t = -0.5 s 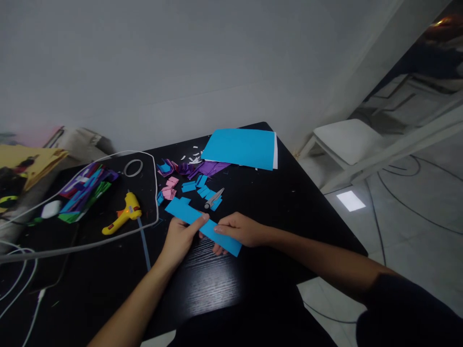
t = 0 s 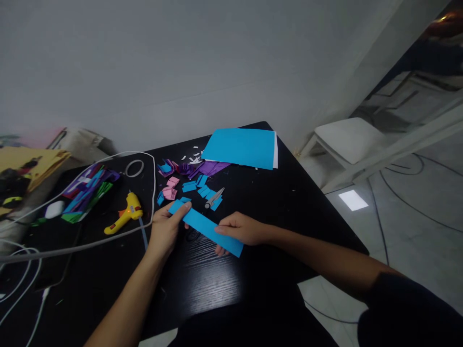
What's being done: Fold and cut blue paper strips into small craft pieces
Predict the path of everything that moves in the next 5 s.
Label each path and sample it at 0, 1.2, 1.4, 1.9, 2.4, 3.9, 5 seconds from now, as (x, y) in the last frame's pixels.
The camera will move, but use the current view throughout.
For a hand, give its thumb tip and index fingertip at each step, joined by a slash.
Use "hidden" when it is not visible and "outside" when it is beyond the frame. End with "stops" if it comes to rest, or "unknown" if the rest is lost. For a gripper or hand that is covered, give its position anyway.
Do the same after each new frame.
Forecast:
long blue paper strip: (205, 227) (195, 218) (187, 213) (199, 218) (197, 214) (212, 203) (218, 211)
left hand: (190, 203)/(185, 218) (200, 209)/(194, 229) (191, 204)/(186, 223) (208, 220)/(210, 212) (205, 213)/(195, 234) (194, 208)/(188, 205) (215, 220)/(214, 227)
right hand: (213, 231)/(218, 244) (214, 225)/(215, 235) (213, 224)/(218, 233) (215, 226)/(212, 220) (215, 222)/(215, 217) (231, 190)/(234, 182) (219, 210)/(220, 208)

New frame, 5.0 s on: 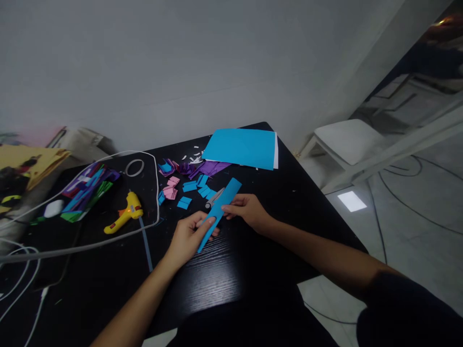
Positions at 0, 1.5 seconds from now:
long blue paper strip: (219, 211) (212, 246)

